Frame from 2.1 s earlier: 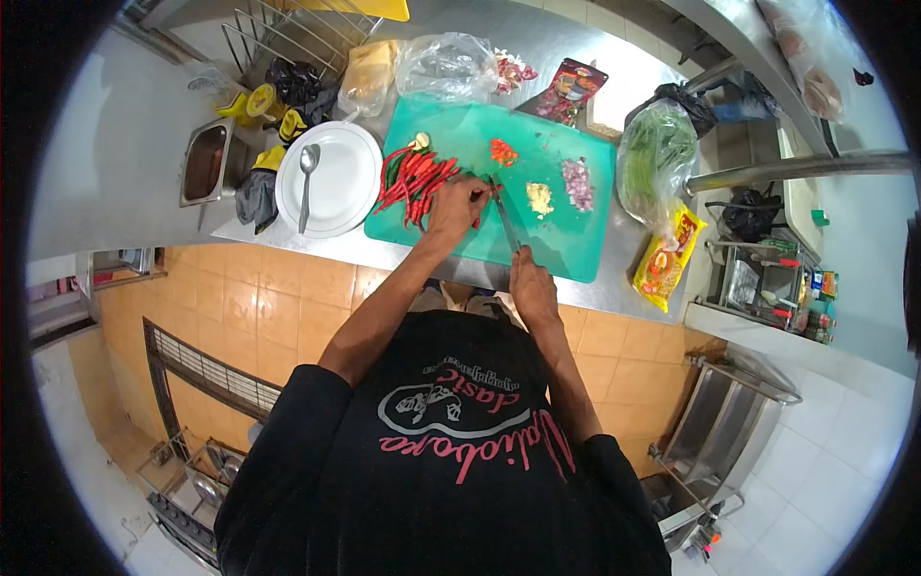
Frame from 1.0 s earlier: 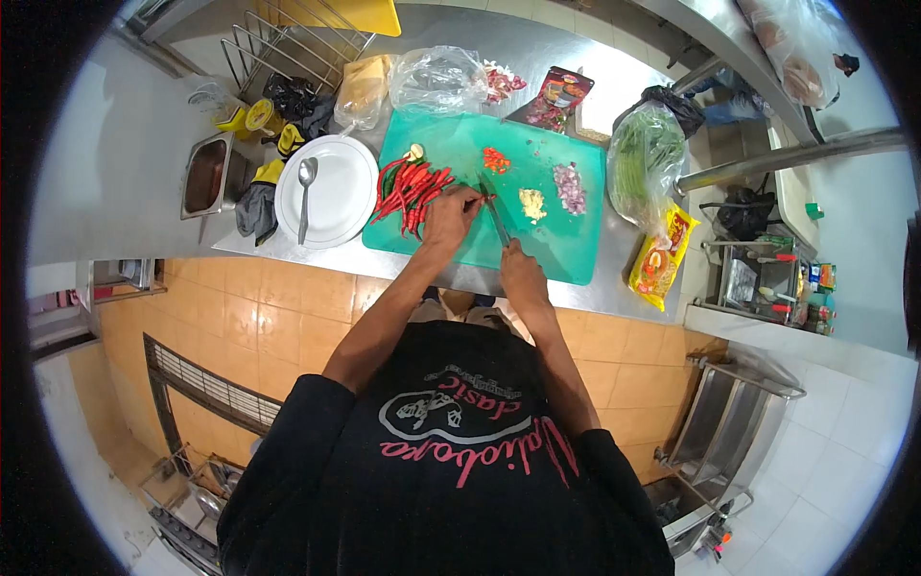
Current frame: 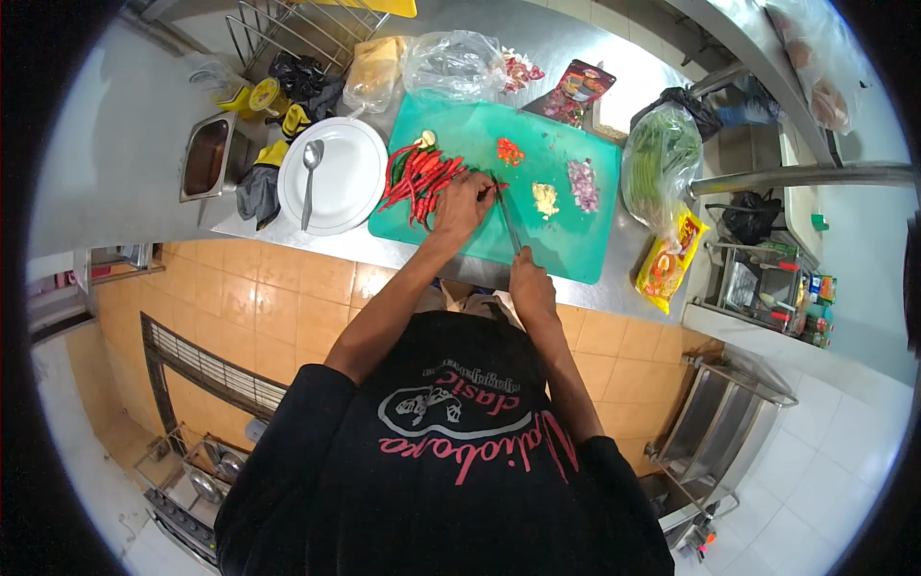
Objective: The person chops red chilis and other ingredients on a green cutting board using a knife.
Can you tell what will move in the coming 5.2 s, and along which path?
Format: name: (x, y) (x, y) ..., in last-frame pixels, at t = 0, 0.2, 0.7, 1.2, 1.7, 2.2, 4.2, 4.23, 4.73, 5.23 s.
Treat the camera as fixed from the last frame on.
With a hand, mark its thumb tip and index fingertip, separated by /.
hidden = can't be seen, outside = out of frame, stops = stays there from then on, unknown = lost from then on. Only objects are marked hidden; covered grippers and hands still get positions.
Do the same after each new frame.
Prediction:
kitchen knife: (509, 223) (505, 211) (517, 209) (539, 220) (543, 220) (544, 216) (506, 222) stops
green chili stem: hidden hidden hidden (497, 192) (513, 109) (524, 68) hidden hidden hidden hidden
left hand: (489, 190)/(486, 181) (489, 190)/(487, 180) (480, 182)/(482, 173) (501, 192)/(501, 185) (529, 105)/(525, 100) (525, 70)/(522, 64) (486, 185)/(485, 180) stops
right hand: (516, 252)/(521, 252) (514, 243)/(517, 243) (523, 241)/(529, 242) (545, 250)/(548, 254) (549, 253)/(552, 257) (549, 247)/(551, 251) (512, 248)/(518, 250) stops

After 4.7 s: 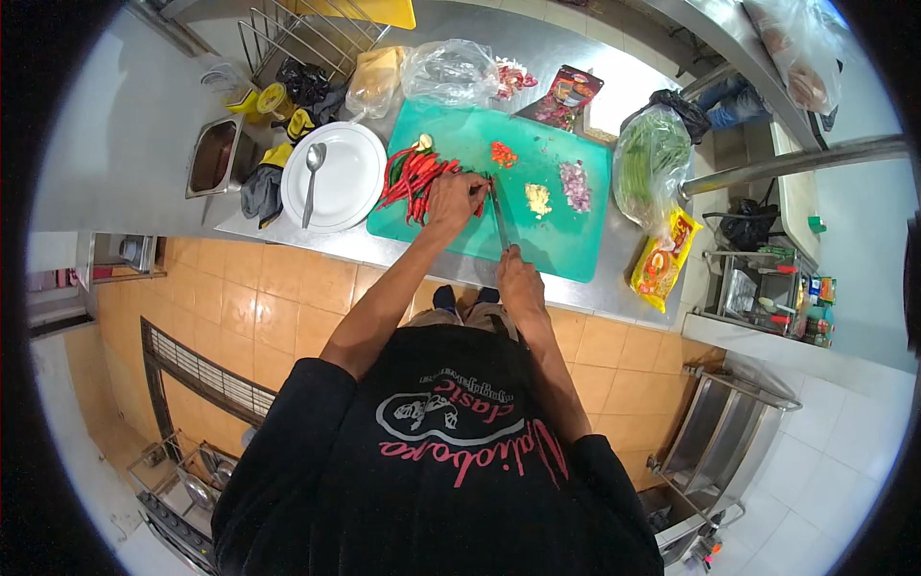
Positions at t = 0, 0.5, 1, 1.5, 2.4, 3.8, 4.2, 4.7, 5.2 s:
kitchen knife: (501, 225) (501, 225) (496, 202) (497, 211) (497, 210) (503, 219) (499, 221) stops
long red chili: (481, 203) (481, 205) (482, 201) (483, 189) stops
right hand: (504, 251)/(510, 255) (505, 252)/(511, 254) (498, 225)/(504, 229) (497, 235)/(503, 239) (498, 239)/(505, 245) (507, 245)/(513, 250) (505, 248)/(511, 253) (499, 246)/(506, 251) (497, 249)/(504, 253)

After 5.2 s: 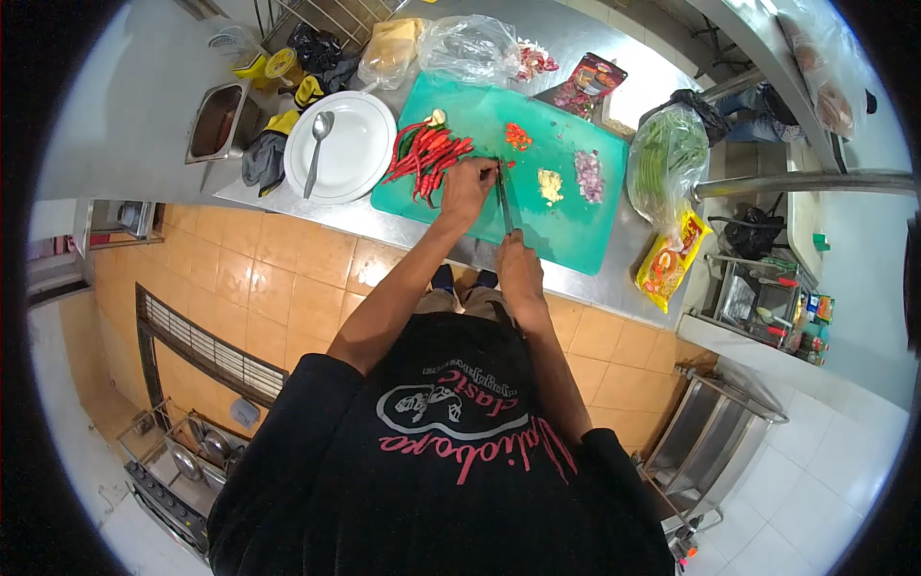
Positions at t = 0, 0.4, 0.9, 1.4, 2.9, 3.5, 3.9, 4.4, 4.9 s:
kitchen knife: (505, 207) (507, 208) (508, 205) (510, 205) (505, 206) (502, 201) (500, 187) stops
right hand: (504, 232)/(510, 237) (506, 234)/(513, 238) (510, 234)/(515, 238) (512, 233)/(516, 239) (507, 234)/(514, 238) (503, 230)/(509, 233) (500, 219)/(504, 222) stops

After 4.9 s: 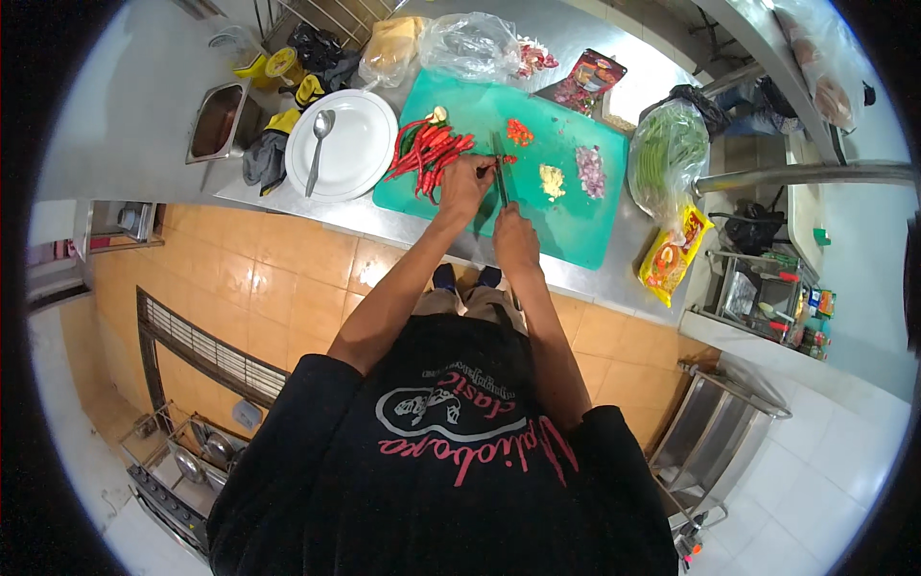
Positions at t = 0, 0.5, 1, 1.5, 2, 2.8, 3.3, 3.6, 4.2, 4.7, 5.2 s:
kitchen knife: (502, 183) (504, 204) (507, 204) (505, 204) (505, 202) (501, 188) (500, 192) (502, 186) (507, 196) stops
right hand: (502, 212)/(507, 214) (504, 228)/(511, 233) (509, 231)/(515, 235) (510, 231)/(515, 237) (509, 228)/(514, 235) (503, 215)/(507, 220) (503, 219)/(509, 223) (502, 214)/(508, 219) (511, 224)/(516, 229) stops

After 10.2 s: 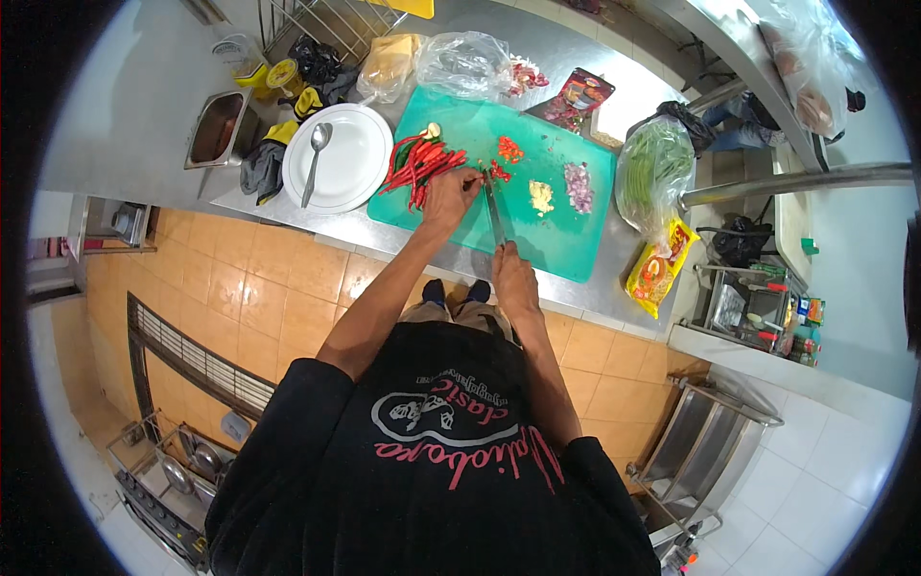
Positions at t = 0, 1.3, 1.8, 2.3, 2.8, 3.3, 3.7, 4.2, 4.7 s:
kitchen knife: (495, 219) (491, 216) (490, 217) (488, 211) (488, 203) (493, 217) (520, 218) (518, 217) (506, 217)
left hand: (476, 180)/(477, 172) (475, 182)/(475, 174) (476, 181)/(475, 172) (477, 180)/(476, 172) (478, 178)/(476, 170) (477, 176)/(475, 169) (474, 176)/(478, 165) (475, 174)/(481, 159) (469, 162)/(477, 153)
right hand: (499, 246)/(505, 251) (490, 240)/(496, 245) (492, 244)/(497, 247) (491, 239)/(495, 242) (491, 232)/(495, 233) (493, 245)/(501, 249) (518, 243)/(522, 250) stops

